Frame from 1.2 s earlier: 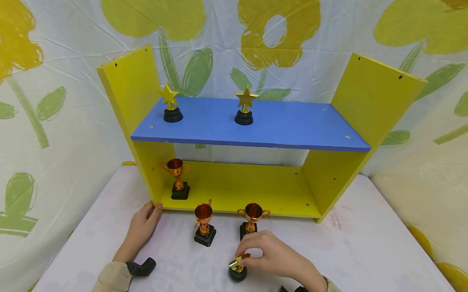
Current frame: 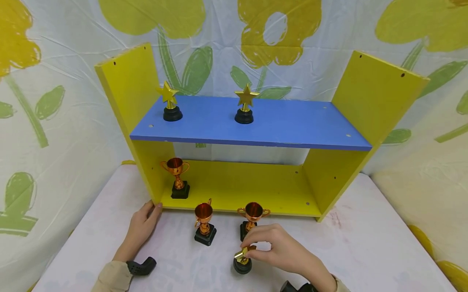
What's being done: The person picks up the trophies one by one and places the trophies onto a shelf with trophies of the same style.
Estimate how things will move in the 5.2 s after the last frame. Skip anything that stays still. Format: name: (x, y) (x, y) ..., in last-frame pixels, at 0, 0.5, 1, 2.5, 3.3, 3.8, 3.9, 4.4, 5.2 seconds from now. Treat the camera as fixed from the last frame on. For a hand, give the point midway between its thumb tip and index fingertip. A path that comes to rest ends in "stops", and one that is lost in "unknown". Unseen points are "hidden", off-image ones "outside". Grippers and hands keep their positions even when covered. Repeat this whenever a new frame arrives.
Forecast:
gold star trophy: (243, 260) (244, 258) (247, 255) (253, 245) (258, 241) (261, 237) (262, 237) (264, 233) (271, 230)
right hand: (250, 253) (252, 250) (254, 246) (264, 234) (272, 230) (276, 227) (277, 226) (280, 224) (287, 219)

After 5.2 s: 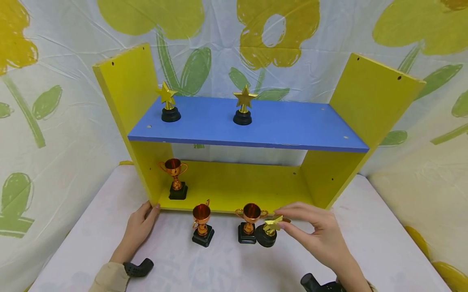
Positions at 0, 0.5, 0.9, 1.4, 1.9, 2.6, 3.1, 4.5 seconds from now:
gold star trophy: (269, 231) (272, 227) (272, 226) (279, 222) (280, 221) (283, 219) (285, 218) (285, 206)
right hand: (285, 220) (289, 217) (291, 215) (297, 211) (300, 209) (303, 207) (305, 206) (305, 195)

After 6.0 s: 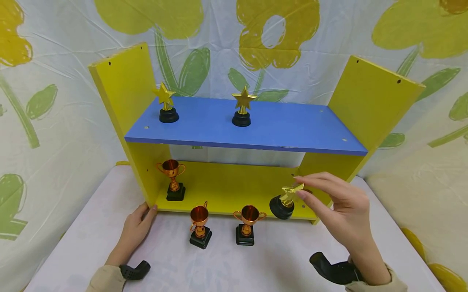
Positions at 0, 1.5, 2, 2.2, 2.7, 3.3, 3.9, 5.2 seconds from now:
gold star trophy: (286, 201) (292, 188) (293, 186) (294, 184) (296, 179) (297, 167) (296, 157) (314, 139)
right hand: (306, 190) (313, 176) (315, 173) (315, 171) (317, 165) (318, 152) (315, 142) (336, 122)

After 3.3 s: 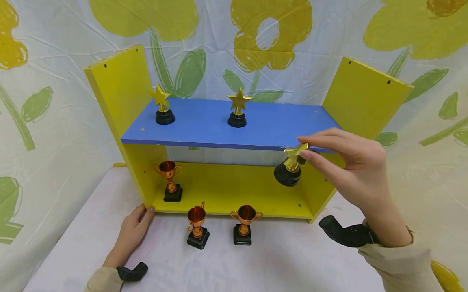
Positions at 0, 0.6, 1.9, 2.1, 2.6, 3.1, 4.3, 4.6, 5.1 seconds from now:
gold star trophy: (291, 165) (290, 156) (307, 138) (309, 134) (312, 133) (312, 133) (310, 125) (310, 124) (309, 121)
right hand: (311, 151) (308, 141) (329, 122) (331, 118) (329, 113) (330, 113) (325, 106) stops

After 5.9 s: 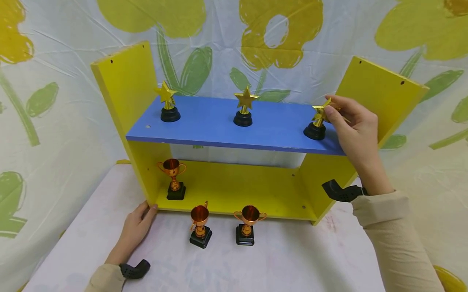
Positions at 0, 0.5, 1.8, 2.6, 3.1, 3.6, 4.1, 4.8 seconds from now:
right hand: (334, 102) (349, 103) (363, 149) (336, 173) (324, 181) (303, 186) (285, 192) (264, 202)

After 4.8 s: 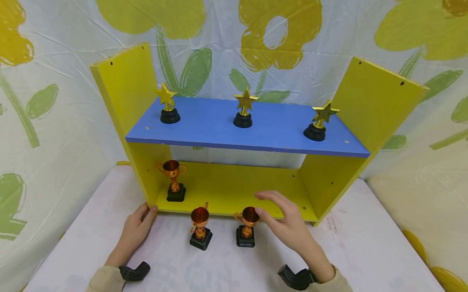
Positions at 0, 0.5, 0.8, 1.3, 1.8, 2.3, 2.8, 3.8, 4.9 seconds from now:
right hand: (264, 203) (255, 210) (254, 213) (253, 215) stops

